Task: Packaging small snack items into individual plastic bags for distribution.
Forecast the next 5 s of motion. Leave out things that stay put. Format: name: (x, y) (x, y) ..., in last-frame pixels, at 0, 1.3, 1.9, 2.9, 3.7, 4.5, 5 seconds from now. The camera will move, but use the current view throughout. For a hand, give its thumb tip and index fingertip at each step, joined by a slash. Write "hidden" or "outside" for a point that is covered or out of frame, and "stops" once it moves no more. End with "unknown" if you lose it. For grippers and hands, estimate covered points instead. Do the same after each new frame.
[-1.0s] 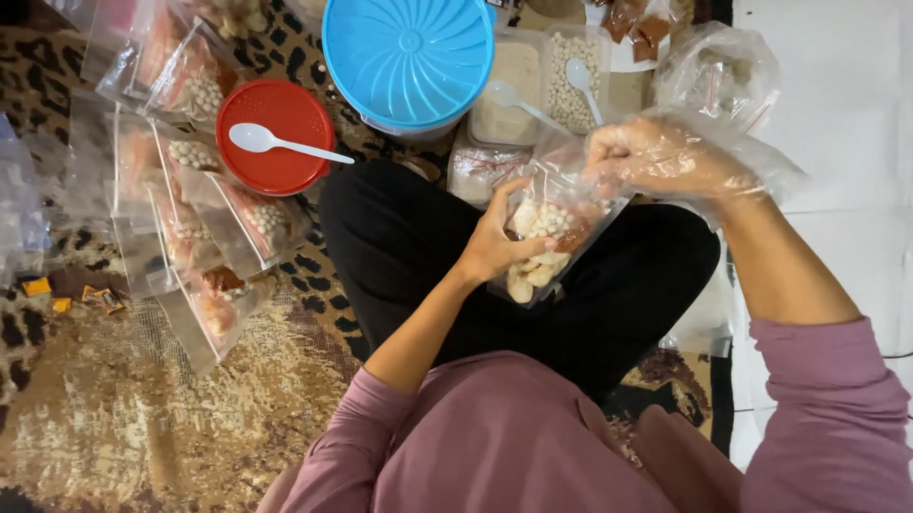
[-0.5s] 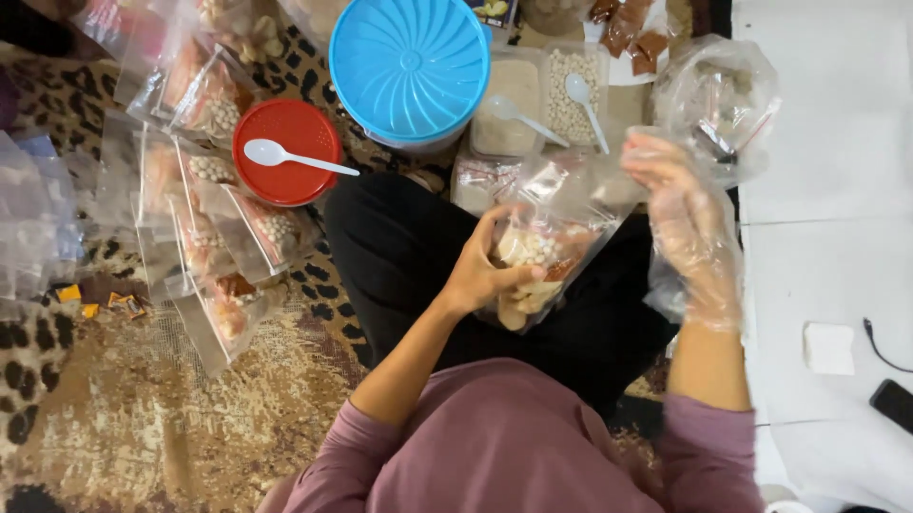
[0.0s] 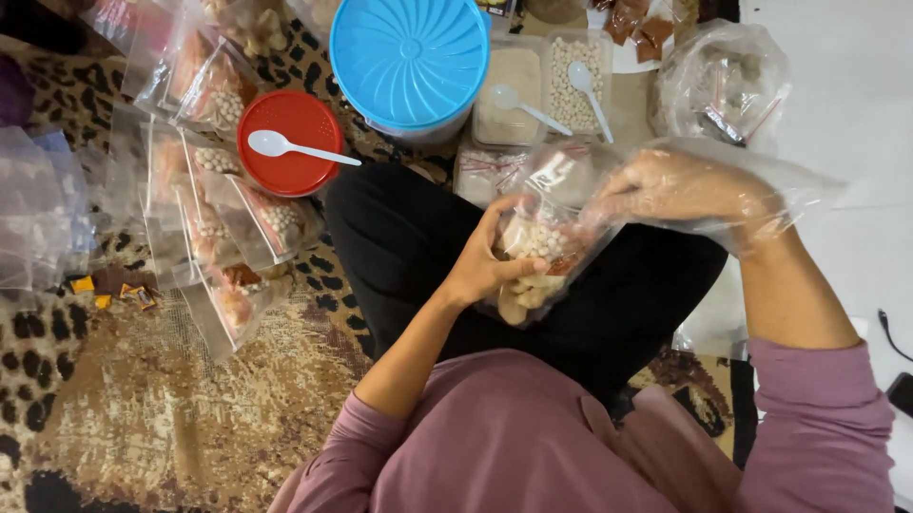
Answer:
clear zip bag of mixed snacks: (541, 242) (530, 263) (533, 265) (535, 262) (529, 265) stops
left hand: (543, 263)/(530, 202) (522, 203)/(534, 221) (529, 192)/(547, 219) (545, 211)/(539, 211) (538, 210)/(534, 212) (530, 205)/(526, 207) (547, 216)/(541, 220)
right hand: (592, 218)/(586, 222) (582, 204)/(608, 150) (558, 209)/(564, 215) (593, 195)/(562, 215) (584, 220)/(586, 226) (563, 212)/(561, 218) (562, 222)/(570, 227)

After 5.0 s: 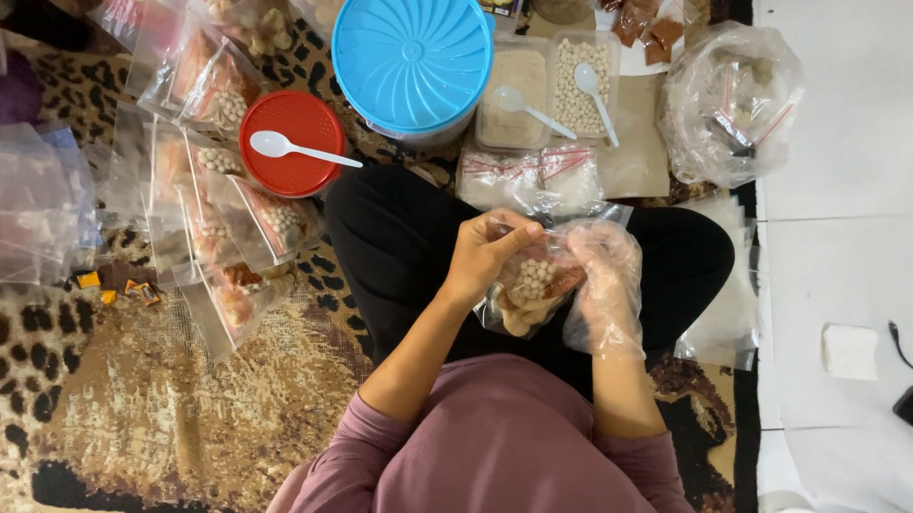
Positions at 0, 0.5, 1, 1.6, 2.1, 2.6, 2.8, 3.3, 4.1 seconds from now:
left hand: (550, 225)/(545, 229) (543, 221)/(538, 224) (549, 226)/(544, 228) (551, 227)/(546, 228) (547, 226)/(544, 226) (550, 243)/(543, 232) (550, 242)/(545, 233) (531, 232)/(529, 228) (523, 222)/(520, 224)
right hand: (566, 231)/(574, 236) (567, 230)/(576, 235) (559, 229)/(566, 228) (564, 232)/(565, 233) (566, 238)/(571, 242) (576, 237)/(579, 246) (575, 239)/(579, 250) (583, 239)/(584, 250) (590, 237)/(588, 250)

